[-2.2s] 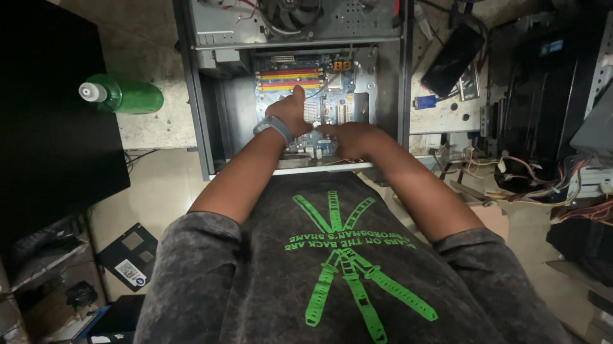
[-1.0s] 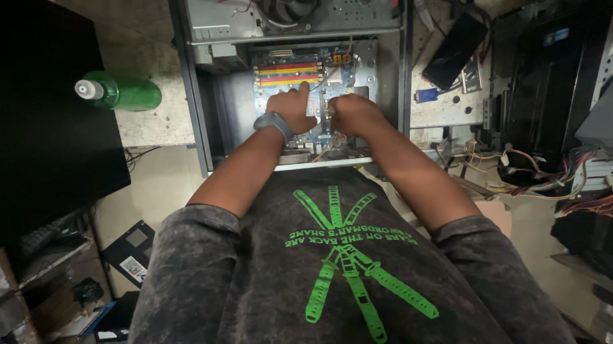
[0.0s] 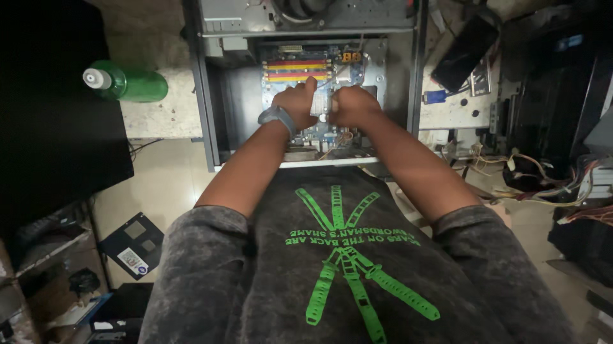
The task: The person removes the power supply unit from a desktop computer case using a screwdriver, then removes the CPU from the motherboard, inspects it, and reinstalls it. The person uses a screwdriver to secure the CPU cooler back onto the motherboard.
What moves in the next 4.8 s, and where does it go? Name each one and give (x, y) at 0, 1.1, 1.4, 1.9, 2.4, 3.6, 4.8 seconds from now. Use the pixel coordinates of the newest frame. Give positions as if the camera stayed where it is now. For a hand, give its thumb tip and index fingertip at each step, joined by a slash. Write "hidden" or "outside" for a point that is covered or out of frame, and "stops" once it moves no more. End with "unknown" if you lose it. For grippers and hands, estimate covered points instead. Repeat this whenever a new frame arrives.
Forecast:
left hand: (314, 122)/(311, 88) (315, 123)/(310, 90) (317, 119)/(310, 89) (315, 148)/(323, 121) (315, 144)/(326, 118) (324, 129)/(325, 112) (331, 95)/(327, 61)
right hand: (331, 121)/(335, 111) (326, 121)/(331, 110) (340, 115)/(345, 108) (364, 120)/(367, 116) (363, 121)/(371, 121) (463, 111)/(459, 116) (550, 130)/(565, 116)

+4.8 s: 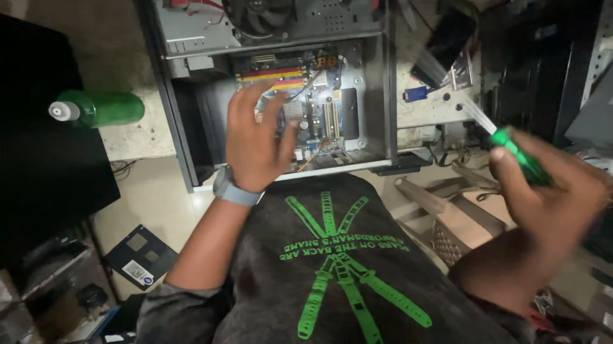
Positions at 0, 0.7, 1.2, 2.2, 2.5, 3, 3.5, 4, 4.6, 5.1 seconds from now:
green-handled screwdriver: (502, 140) (314, 63) (311, 71) (310, 70) (309, 70) (313, 78) (341, 163) (356, 155) (351, 157) (341, 164)
left hand: (294, 122)/(285, 92) (309, 120)/(311, 115) (311, 116)/(307, 115) (310, 115)/(308, 117) (308, 114)/(308, 119) (310, 124)/(309, 123) (308, 144)/(316, 141) (272, 128)/(279, 123) (270, 130)/(277, 126) (273, 132)/(278, 129)
right hand: (503, 146)/(516, 132) (306, 79)/(312, 63) (306, 85)/(310, 70) (304, 83)/(310, 68) (303, 83)/(311, 69) (305, 96)/(311, 79) (329, 164)/(324, 157) (341, 152)/(340, 150) (337, 157)/(336, 153) (332, 163)/(324, 156)

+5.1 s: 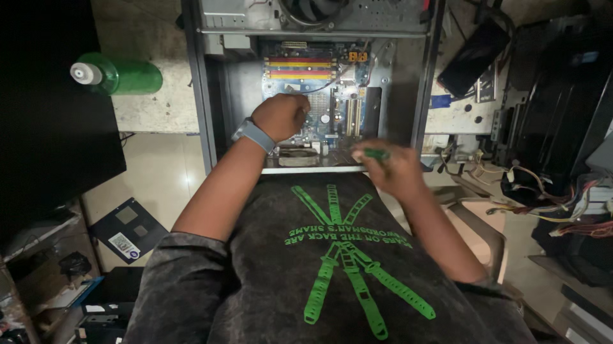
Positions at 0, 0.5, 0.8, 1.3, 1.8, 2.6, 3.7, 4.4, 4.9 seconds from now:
green-handled screwdriver: (370, 153) (392, 154) (381, 140) (378, 130) (378, 121) (369, 111) (369, 112) (360, 160) (369, 152)
left hand: (301, 113)/(307, 110) (301, 117)/(306, 113) (302, 117)/(306, 115) (302, 117)/(305, 115) (331, 122)/(339, 118) (332, 120)/(337, 122) (332, 124)/(338, 122) (314, 91)/(326, 87) (309, 93)/(317, 91)
right hand: (360, 151)/(354, 142) (377, 150)/(378, 148) (371, 142)/(366, 138) (369, 133)/(363, 129) (366, 123)/(363, 117) (356, 111)/(350, 109) (355, 113)/(351, 113) (349, 153)/(341, 147) (357, 149)/(350, 143)

